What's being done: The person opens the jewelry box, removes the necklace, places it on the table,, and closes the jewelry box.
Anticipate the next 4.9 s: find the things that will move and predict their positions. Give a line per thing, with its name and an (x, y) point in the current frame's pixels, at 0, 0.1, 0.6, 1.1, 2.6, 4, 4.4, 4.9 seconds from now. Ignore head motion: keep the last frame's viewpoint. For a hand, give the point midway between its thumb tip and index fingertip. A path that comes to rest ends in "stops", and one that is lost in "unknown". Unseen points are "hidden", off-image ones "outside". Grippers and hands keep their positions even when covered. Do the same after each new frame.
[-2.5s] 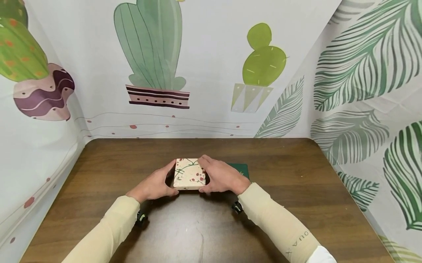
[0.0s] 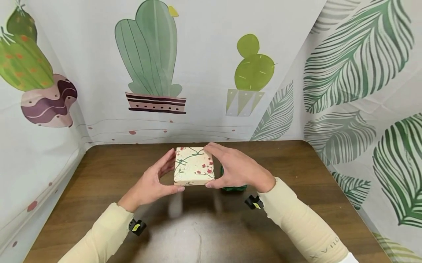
left hand: (180, 168) (179, 168) (176, 168) (177, 167) (176, 170) (172, 174) (169, 174) (165, 174)

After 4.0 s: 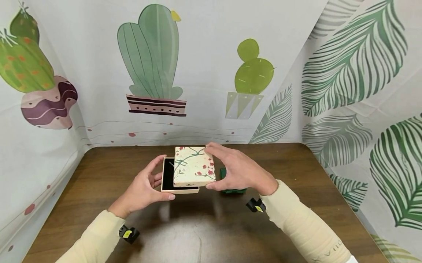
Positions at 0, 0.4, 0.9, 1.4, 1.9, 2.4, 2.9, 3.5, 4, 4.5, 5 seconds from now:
cream floral box lid: (194, 165) (198, 165) (202, 165) (205, 165) (206, 165) (208, 165) (208, 165) (208, 165) (208, 165) (208, 168) (209, 169)
jewelry box base with black lining: (173, 176) (173, 176) (173, 175) (170, 175) (167, 174) (161, 174) (156, 173) (154, 174) (155, 179) (156, 182) (158, 183)
silver necklace: (173, 165) (175, 167) (174, 169) (171, 168) (168, 168) (162, 167) (157, 167) (155, 168) (156, 172) (157, 176) (159, 177)
left hand: (173, 175) (169, 176) (166, 176) (162, 176) (159, 176) (153, 175) (148, 175) (145, 175) (146, 179) (148, 183) (150, 184)
right hand: (207, 169) (210, 170) (214, 170) (218, 169) (218, 170) (220, 169) (220, 169) (221, 169) (221, 170) (221, 172) (222, 173)

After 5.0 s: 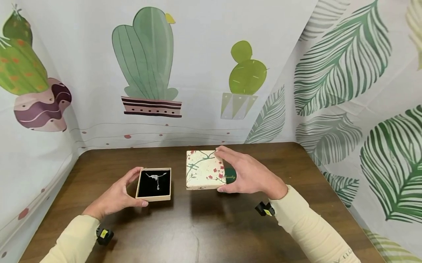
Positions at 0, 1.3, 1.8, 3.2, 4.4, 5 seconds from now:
left hand: (146, 186) (150, 191) (150, 192) stops

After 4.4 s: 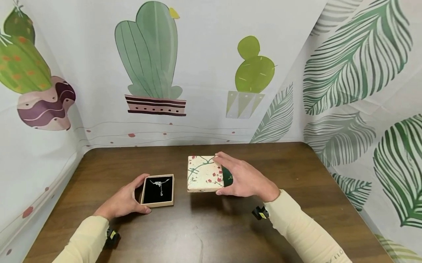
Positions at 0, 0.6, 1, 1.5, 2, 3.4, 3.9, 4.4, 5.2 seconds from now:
cream floral box lid: (205, 173) (207, 173) (208, 180) (209, 181) (206, 182) (205, 188) (198, 191) stops
right hand: (216, 177) (217, 179) (217, 181) (216, 184) (213, 185) (213, 187) (213, 189) (210, 188) (196, 186)

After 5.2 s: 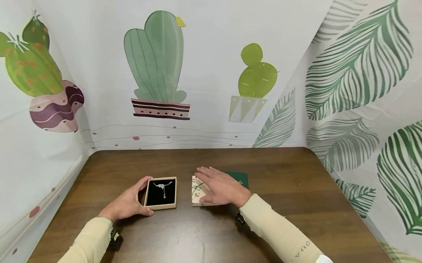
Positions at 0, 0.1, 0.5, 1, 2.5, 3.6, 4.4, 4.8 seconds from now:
right hand: (199, 188) (196, 187) (184, 186) (169, 192) (161, 188) (161, 182) (160, 185) (160, 187)

